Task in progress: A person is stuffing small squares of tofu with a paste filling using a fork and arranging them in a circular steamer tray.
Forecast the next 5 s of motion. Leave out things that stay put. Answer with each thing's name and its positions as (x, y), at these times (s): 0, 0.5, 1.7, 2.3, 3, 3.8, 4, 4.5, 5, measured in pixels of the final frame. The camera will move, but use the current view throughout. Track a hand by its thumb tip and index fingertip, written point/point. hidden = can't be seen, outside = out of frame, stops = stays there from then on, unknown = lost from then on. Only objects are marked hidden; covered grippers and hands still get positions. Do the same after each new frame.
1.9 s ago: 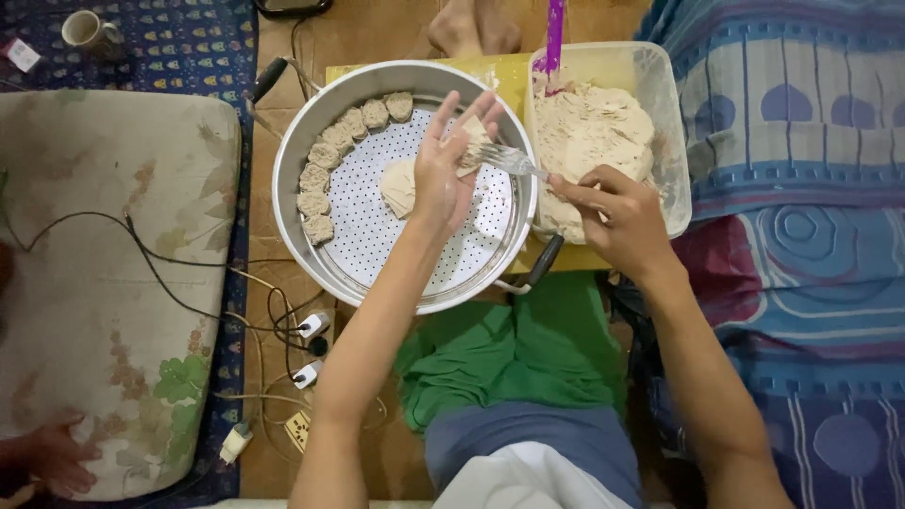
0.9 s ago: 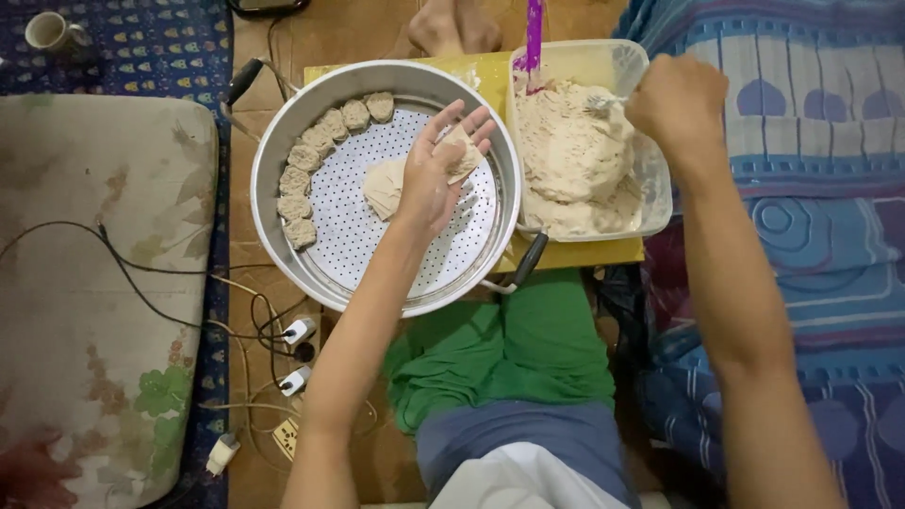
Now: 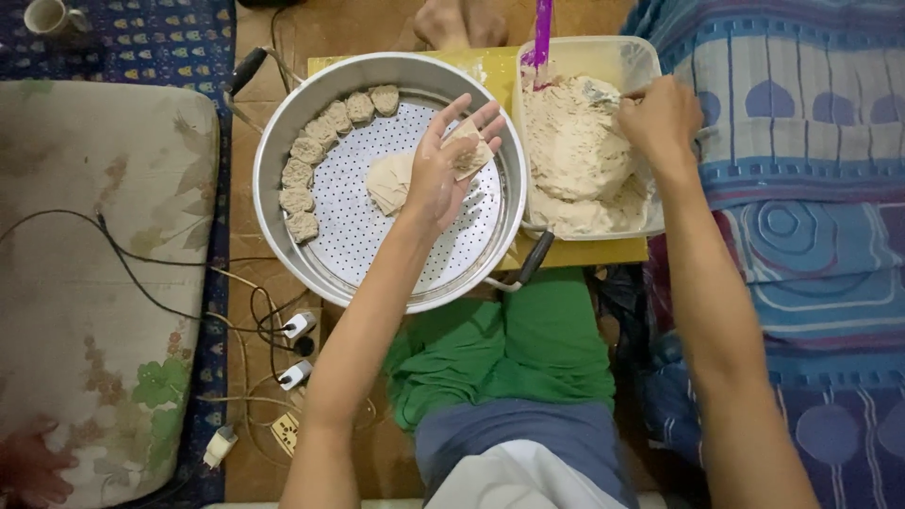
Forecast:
metal fork: (614, 99) (614, 92) (546, 163) (635, 109) (624, 98) (625, 99) (628, 98) (631, 85) (619, 84)
left hand: (479, 137)/(468, 98) (471, 127)/(468, 98) (454, 123)/(443, 82) (464, 128)/(483, 102) (483, 146)/(475, 98) (486, 148)/(476, 98) stops
right hand: (637, 111)/(643, 122) (622, 99)/(622, 96) (576, 183)/(562, 170) (659, 136)/(642, 119) (658, 80)/(665, 88) (650, 106)/(637, 104) (650, 105)/(640, 105) (664, 82)/(674, 88) (651, 89)/(662, 87)

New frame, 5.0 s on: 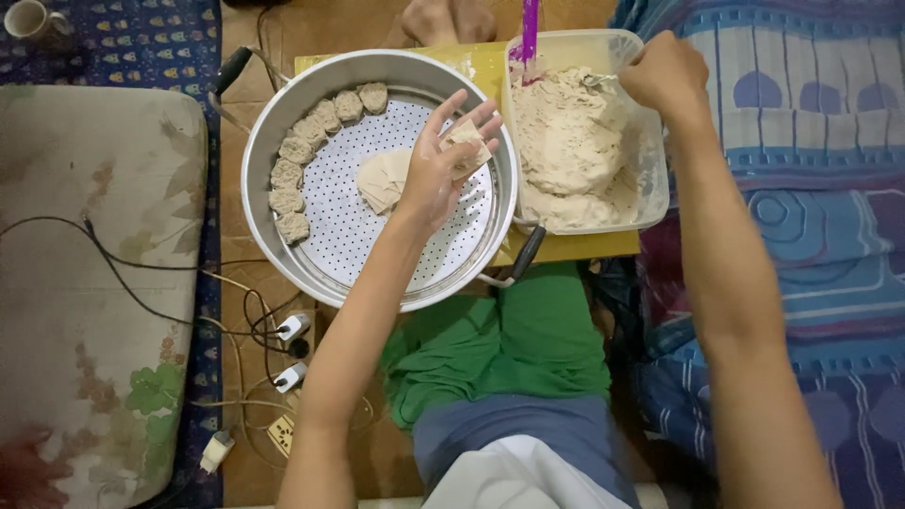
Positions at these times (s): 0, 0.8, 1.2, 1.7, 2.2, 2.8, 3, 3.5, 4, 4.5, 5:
metal fork: (608, 78) (553, 125) (511, 165) (512, 165) (509, 171) (509, 173) (526, 172) (631, 98) (607, 83) (607, 86) (577, 99)
left hand: (481, 146)/(463, 94) (437, 109)/(466, 88) (465, 127)/(464, 91) (454, 122)/(444, 83) (448, 123)/(435, 77) (450, 120)/(438, 76) (440, 118)/(436, 77) (466, 141)/(455, 89) (468, 135)/(457, 92) (470, 140)/(459, 94) (420, 105)/(455, 87)
right hand: (640, 82)/(651, 80) (587, 144)/(562, 132) (541, 189)/(520, 174) (553, 191)/(528, 179) (557, 198)/(523, 181) (558, 198)/(522, 184) (568, 197)/(544, 183) (661, 104)/(667, 128) (640, 79)/(644, 82) (631, 97)/(634, 103) (594, 119)/(588, 108)

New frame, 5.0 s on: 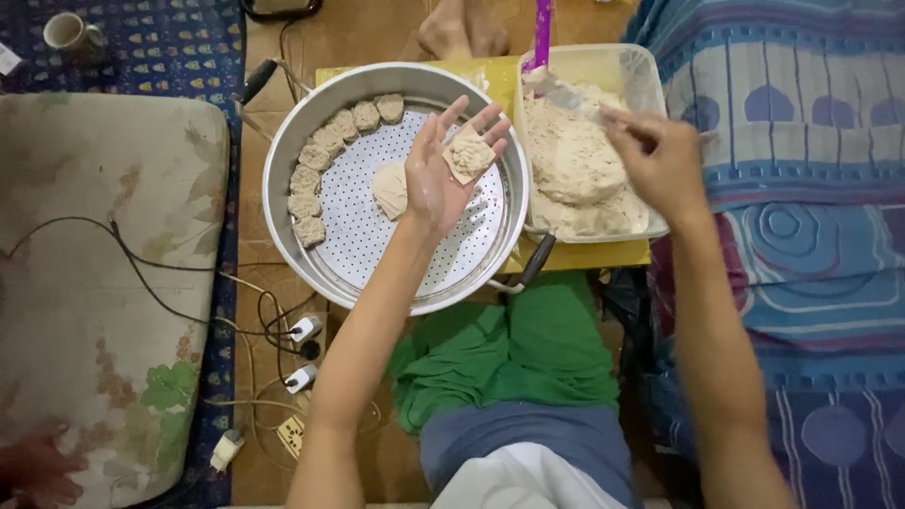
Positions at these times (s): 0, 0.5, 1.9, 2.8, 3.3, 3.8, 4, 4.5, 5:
metal fork: (588, 110) (519, 175) (543, 177) (609, 108) (619, 108) (577, 133) (525, 161) (529, 174) (539, 173)
left hand: (436, 115)/(469, 98) (469, 132)/(472, 99) (462, 129)/(455, 89) (478, 138)/(468, 99) (466, 128)/(465, 101) (446, 118)/(471, 98) (452, 119)/(476, 98) stops
right hand: (605, 130)/(599, 120) (559, 193)/(531, 182) (585, 196)/(558, 182) (642, 102)/(645, 107) (625, 109)/(626, 122) (600, 154)/(591, 136) (568, 188)/(545, 170) (571, 196)/(545, 186) (574, 197)/(555, 184)

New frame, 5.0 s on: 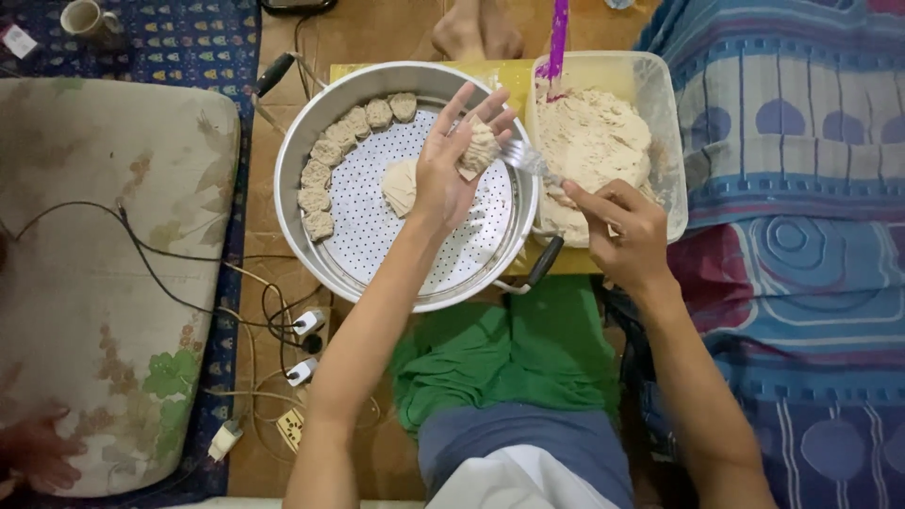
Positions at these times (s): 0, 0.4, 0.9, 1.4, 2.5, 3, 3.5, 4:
metal fork: (552, 174) (529, 174) (530, 157) (517, 178) (529, 171) (517, 182) (543, 157) (508, 182)
tofu square with paste filling: (477, 146) (458, 150) (464, 135) (456, 141) (461, 145) (452, 146) (466, 139) (450, 146)
left hand: (473, 121)/(474, 84) (430, 100)/(462, 97) (441, 111)/(471, 78) (423, 99)/(453, 86) (447, 115)/(453, 87) (442, 106)/(452, 82) (441, 103)/(476, 97) (416, 107)/(443, 128)
right hand: (586, 200)/(568, 185) (562, 208)/(544, 186) (586, 184)/(547, 166) (563, 214)/(531, 190) (573, 200)/(541, 181) (572, 213)/(532, 192) (610, 184)/(555, 169) (563, 220)/(522, 198)

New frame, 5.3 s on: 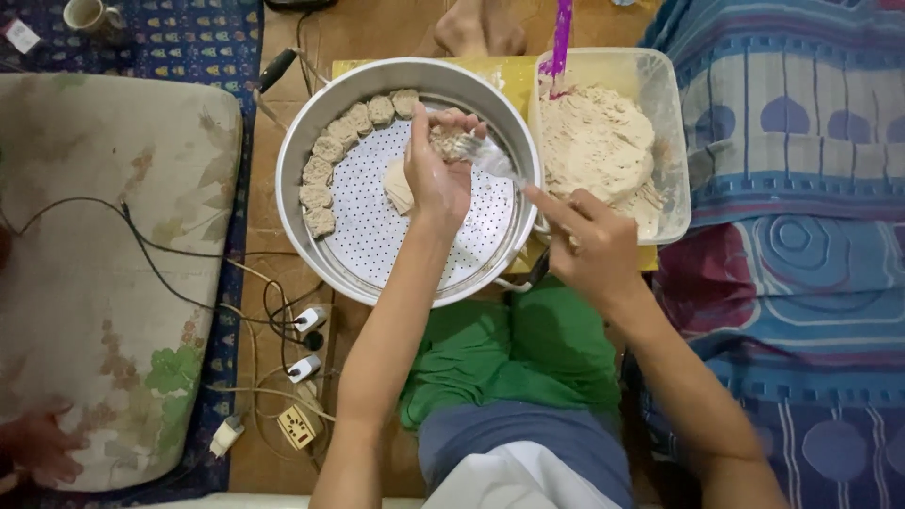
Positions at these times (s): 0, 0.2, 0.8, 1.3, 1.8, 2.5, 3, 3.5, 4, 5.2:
metal fork: (515, 177) (508, 189) (506, 183) (543, 152) (509, 174) (532, 155) (508, 176) (500, 188) (525, 159) (490, 188)
tofu square with paste filling: (448, 140) (447, 145) (450, 144) (465, 135) (451, 136) (464, 122) (460, 129) (450, 133) (454, 126) (441, 132)
left hand: (414, 107)/(451, 117) (411, 109)/(443, 125) (406, 108)/(447, 123) (440, 112)/(465, 100) (424, 111)/(446, 112) (447, 117)/(463, 88) (441, 110)/(458, 98) (428, 113)/(445, 101) (425, 98)/(448, 97) (415, 109)/(430, 99)
right hand: (559, 214)/(527, 194) (550, 222)/(515, 203) (548, 223)/(519, 199) (605, 173)/(552, 159) (550, 220)/(518, 196) (584, 197)/(543, 167) (540, 219)/(515, 197) (539, 228)/(506, 206) (578, 188)/(534, 169) (531, 233)/(499, 207)

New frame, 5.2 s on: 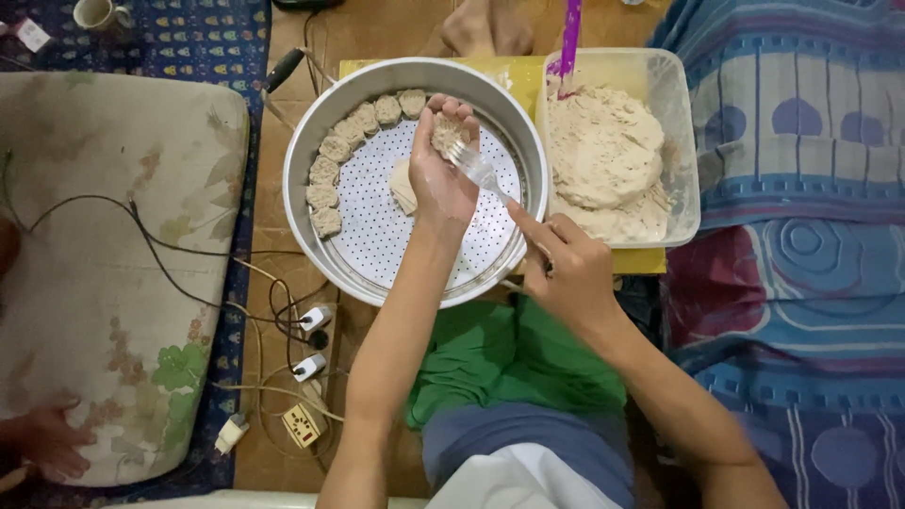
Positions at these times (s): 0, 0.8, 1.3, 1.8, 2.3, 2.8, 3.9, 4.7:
metal fork: (498, 191) (505, 184) (498, 197) (493, 205) (542, 164) (533, 173) (510, 184) (536, 158)
tofu square with paste filling: (448, 134) (453, 143) (451, 144) (447, 145) (467, 130) (462, 142) (460, 139) (469, 129)
left hand: (423, 111)/(438, 101) (415, 115)/(453, 112) (398, 121)/(440, 131) (391, 121)/(437, 128) (432, 106)/(459, 91) (450, 119)/(458, 104) (445, 105)/(461, 110) (458, 124)/(479, 80)
right hand: (539, 236)/(507, 210) (538, 224)/(510, 203) (531, 239)/(502, 214) (529, 247)/(500, 229) (597, 199)/(556, 184) (585, 205)/(548, 192) (554, 226)/(522, 199) (589, 196)/(550, 175)

